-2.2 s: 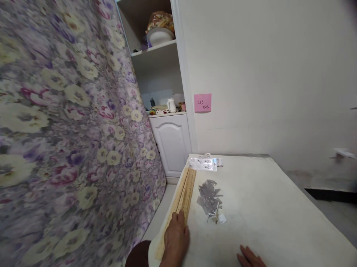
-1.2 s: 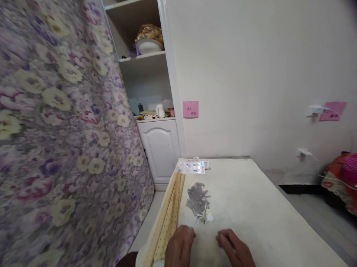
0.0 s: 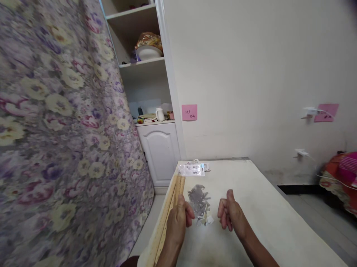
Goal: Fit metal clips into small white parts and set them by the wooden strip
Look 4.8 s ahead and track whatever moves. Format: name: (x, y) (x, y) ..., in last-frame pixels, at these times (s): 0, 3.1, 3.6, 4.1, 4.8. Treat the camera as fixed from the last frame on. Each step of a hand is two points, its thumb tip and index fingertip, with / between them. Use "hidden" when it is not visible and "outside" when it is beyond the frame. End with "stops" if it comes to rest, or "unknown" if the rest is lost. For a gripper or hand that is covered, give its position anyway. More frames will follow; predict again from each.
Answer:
perforated wooden strip: (173, 205) (240, 239) (238, 239) (237, 241) (241, 240)
left hand: (180, 197)/(193, 219) (197, 245)/(198, 231) (195, 244)/(198, 232) (191, 245)/(194, 230) (188, 243)/(191, 227)

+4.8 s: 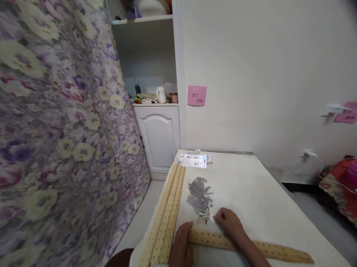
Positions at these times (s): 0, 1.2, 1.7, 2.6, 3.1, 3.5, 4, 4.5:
perforated wooden strip: (251, 247) (256, 255) (256, 255) (251, 252) stops
small white plastic part with clip: (213, 218) (205, 228) (203, 238) (194, 237) stops
left hand: (186, 242)/(191, 224) (205, 233)/(206, 232) (204, 241)/(200, 238) (193, 247)/(194, 249) (194, 246)/(193, 248) stops
right hand: (217, 217)/(219, 221) (212, 229)/(213, 235) (204, 234)/(205, 230) (199, 231)/(194, 232) (198, 228)/(195, 233) (198, 228)/(196, 233) (197, 234)/(195, 234) (196, 235)/(195, 235)

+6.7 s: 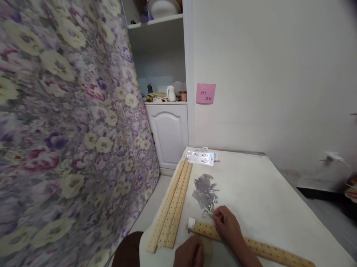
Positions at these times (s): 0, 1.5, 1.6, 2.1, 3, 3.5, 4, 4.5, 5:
small white plastic part with clip: (211, 214) (219, 230) (220, 232) (217, 239) (208, 230) stops
left hand: (200, 247)/(200, 254) (223, 233)/(218, 235) (225, 236)/(219, 239) (217, 248)/(213, 240) (207, 241)/(208, 242) (207, 244)/(208, 239) (208, 242)/(208, 236) (207, 237)/(207, 242) (209, 238)/(210, 241)
right hand: (217, 216)/(216, 218) (221, 236)/(221, 239) (222, 236)/(223, 241) (221, 234)/(216, 235) (211, 222)/(208, 227) (215, 226)/(210, 227) (216, 233)/(210, 230) (217, 237)/(210, 228) (217, 233)/(209, 227)

